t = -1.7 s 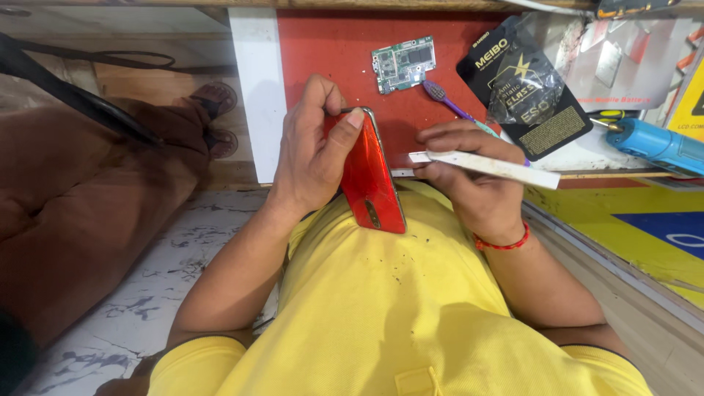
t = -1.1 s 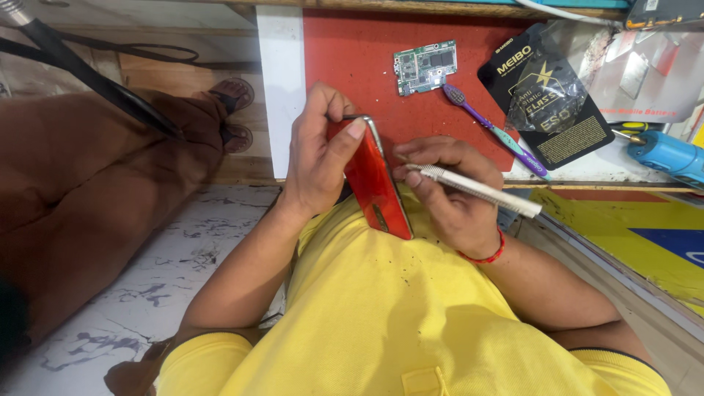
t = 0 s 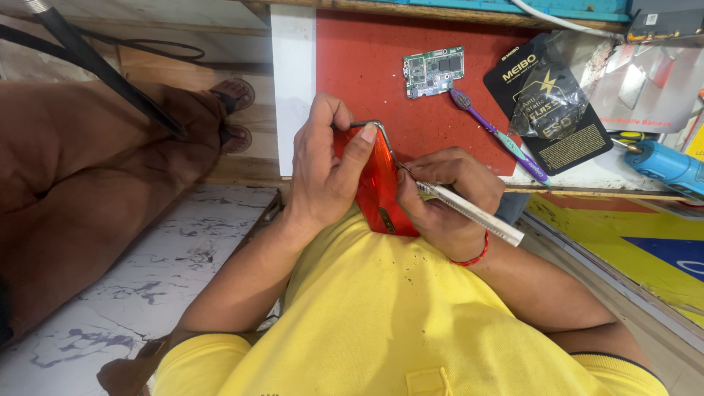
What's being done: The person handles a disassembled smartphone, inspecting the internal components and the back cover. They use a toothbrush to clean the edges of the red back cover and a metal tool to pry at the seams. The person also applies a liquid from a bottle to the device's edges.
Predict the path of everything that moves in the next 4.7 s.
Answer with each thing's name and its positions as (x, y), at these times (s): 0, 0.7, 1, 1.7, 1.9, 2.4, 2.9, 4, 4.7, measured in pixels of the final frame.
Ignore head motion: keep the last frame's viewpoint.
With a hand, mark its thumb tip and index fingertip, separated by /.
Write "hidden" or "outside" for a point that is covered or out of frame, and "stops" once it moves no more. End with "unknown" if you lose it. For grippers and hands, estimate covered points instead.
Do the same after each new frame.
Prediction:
red smartphone: (377, 181) (374, 184) (381, 184) (394, 187) stops
metal utility knife: (464, 209) (458, 155) (469, 155) (486, 148) (482, 149) (484, 146) (480, 142) (486, 184) (490, 168)
left hand: (369, 129)/(344, 130) (378, 148)/(346, 127) (380, 164)/(364, 127) (394, 198)/(407, 164) (396, 203)/(404, 168) (396, 208)/(408, 166) (395, 213)/(409, 171) (392, 209)/(410, 162) (396, 216)/(411, 169)
right hand: (401, 172)/(422, 177) (404, 166)/(419, 161) (401, 165)/(416, 161) (412, 172)/(422, 167) (409, 172)/(418, 167) (416, 170)/(421, 165) (417, 172)/(422, 164) (417, 179)/(431, 175) (423, 183)/(432, 179)

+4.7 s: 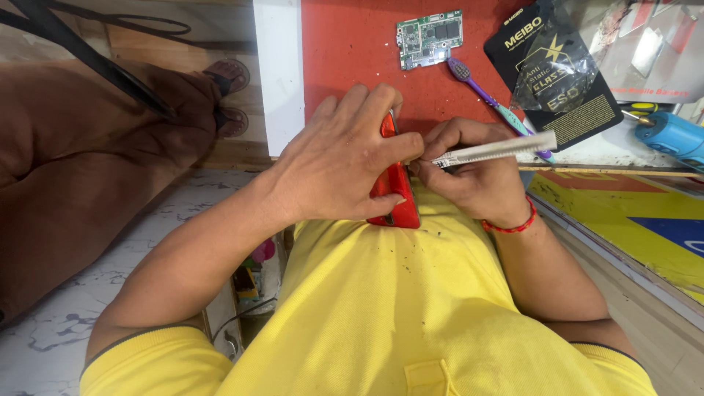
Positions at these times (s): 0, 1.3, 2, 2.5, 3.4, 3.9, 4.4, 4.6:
red smartphone: (393, 174) (401, 163) (401, 156) (392, 152) (403, 159) (447, 124) (456, 125) (457, 127)
metal utility knife: (489, 151) (520, 60) stops
clear plastic sheet: (554, 73) (564, 72) (516, 131) (507, 165) (526, 71) (501, 34) stops
left hand: (391, 203)/(407, 153) (398, 191)/(417, 131) (406, 186)/(419, 112) (403, 127)/(385, 72) (356, 119)/(435, 120) (414, 167)/(468, 89) (424, 167)/(473, 92) (427, 169)/(476, 94)
right hand: (420, 168)/(430, 163) (562, 91)/(604, 61) (507, 158)/(546, 126) (463, 172)/(482, 151) (492, 103)/(537, 62) (453, 148)/(486, 119) (461, 141)/(500, 114) (454, 146)/(500, 113)

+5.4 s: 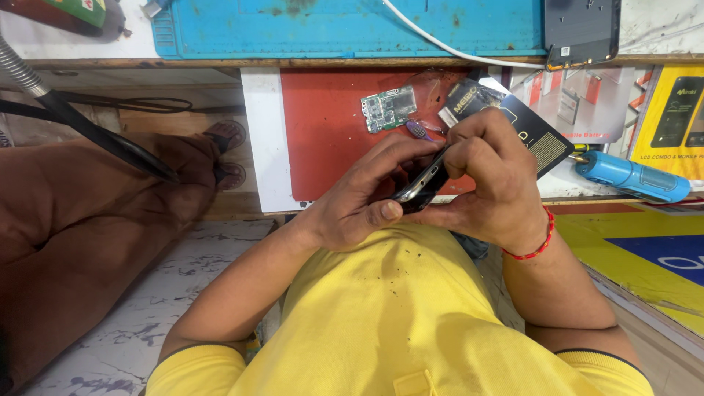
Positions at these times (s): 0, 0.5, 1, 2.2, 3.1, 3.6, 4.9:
red smartphone: (424, 181) (355, 139) (359, 140) (336, 149) (330, 155) (325, 157) (320, 155)
clear plastic sheet: (440, 96) (440, 96) (440, 96) (440, 96) (440, 96) (454, 111) (506, 145)
left hand: (399, 214)/(429, 148) (372, 156)/(329, 81) (376, 151)/(321, 77) (346, 151)/(295, 94) (322, 148)/(275, 104) (307, 146)/(267, 120) (294, 136)/(262, 113)
right hand: (399, 207)/(454, 167) (383, 200)/(383, 147) (392, 194)/(380, 162) (396, 208)/(388, 182) (429, 181)/(434, 161) (470, 170)/(490, 148) (474, 174)/(471, 158)

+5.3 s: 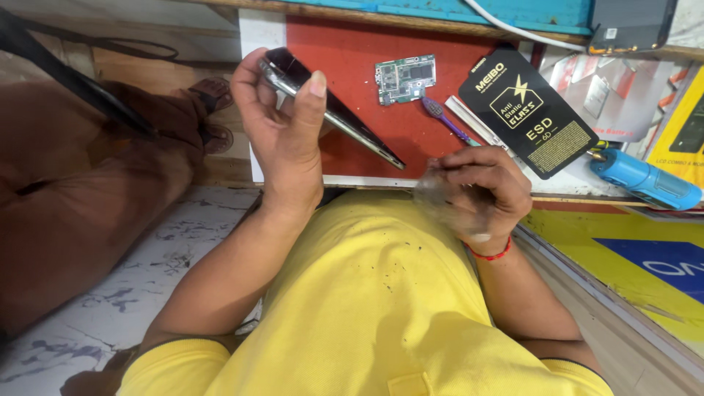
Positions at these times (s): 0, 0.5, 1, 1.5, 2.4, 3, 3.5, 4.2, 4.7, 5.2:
red smartphone: (328, 110) (324, 118) (330, 115) (332, 114) (326, 110) (333, 110) (398, 144) (389, 210) (395, 172) (381, 156)
clear plastic sheet: (451, 204) (394, 208) (395, 202) (404, 201) (407, 191) (467, 116) (478, 110) stops
left hand: (315, 84)/(271, 57) (309, 99)/(262, 63) (304, 107)/(264, 65) (307, 107)/(268, 65) (296, 107)/(262, 65) (317, 97)/(266, 55) (402, 83)/(404, 76) (428, 150)/(435, 173) (376, 217)/(385, 122) (325, 133)/(385, 101)
right hand: (444, 176)/(454, 171) (412, 182)/(419, 181) (413, 179)/(418, 175) (411, 178)/(411, 164) (416, 160)/(427, 159) (461, 161)/(502, 95) (403, 224)/(393, 190) (380, 249)/(381, 174) (369, 210)/(408, 124) (380, 179)/(407, 110)

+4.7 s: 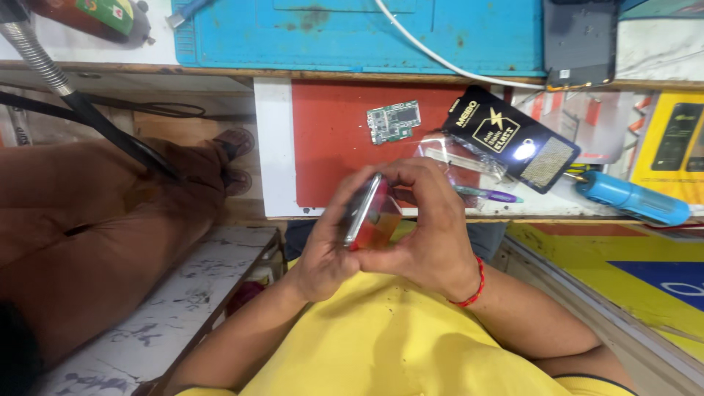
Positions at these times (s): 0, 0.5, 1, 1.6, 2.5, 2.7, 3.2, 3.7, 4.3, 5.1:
red smartphone: (372, 215) (360, 200) (363, 198) (364, 201) (372, 207) (370, 210) (371, 187) (361, 167) (364, 168) (362, 159)
clear plastic sheet: (456, 160) (456, 160) (456, 160) (456, 160) (456, 160) (456, 160) (456, 160) (456, 160) (501, 152) (583, 139)
left hand: (349, 257)/(364, 169) (307, 181)/(367, 149) (309, 193)/(384, 151) (308, 188)/(393, 151) (325, 204)/(399, 161) (322, 246)/(401, 174) (331, 211)/(382, 152) (393, 181)/(347, 159) (390, 185)/(355, 144) (389, 179)/(365, 128)
right hand: (350, 248)/(383, 172) (360, 220)/(383, 160) (366, 215)/(394, 162) (393, 200)/(402, 187) (403, 203)/(407, 196) (409, 213)/(415, 196) (395, 195)/(416, 180) (389, 179)/(407, 174) (421, 171)/(435, 163) (527, 159)/(543, 146)

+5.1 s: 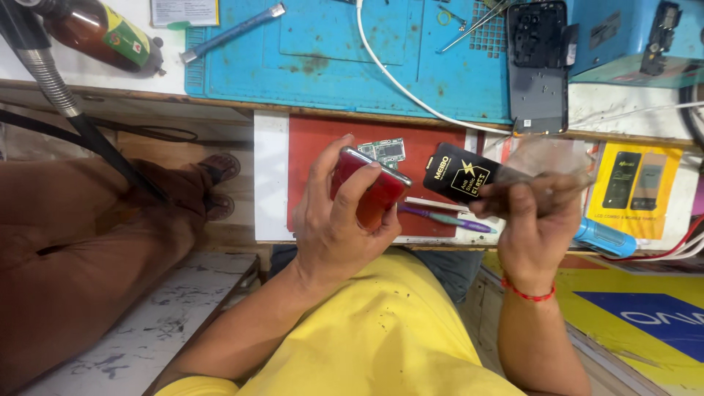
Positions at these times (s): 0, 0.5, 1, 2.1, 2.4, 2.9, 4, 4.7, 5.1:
red smartphone: (368, 187) (369, 175) (370, 179) (372, 179) (371, 182) (374, 181) (386, 184) (380, 174) (361, 171)
clear plastic sheet: (541, 171) (506, 195) (482, 203) (484, 184) (476, 190) (476, 196) (478, 193) (456, 176) (456, 111)
left hand: (389, 204)/(374, 163) (385, 201)/(376, 149) (384, 201)/(373, 149) (387, 201)/(373, 153) (390, 205)/(374, 153) (391, 204)/(379, 157) (394, 196)/(365, 148) (389, 191)/(352, 129) (381, 184)/(341, 116)
right hand: (499, 187)/(511, 177) (442, 172)/(455, 172) (418, 189)/(436, 182) (418, 199)/(435, 188) (416, 194)/(429, 186) (416, 196)/(431, 187) (427, 176)/(427, 176) (414, 164)/(417, 154) (397, 160)/(410, 131)

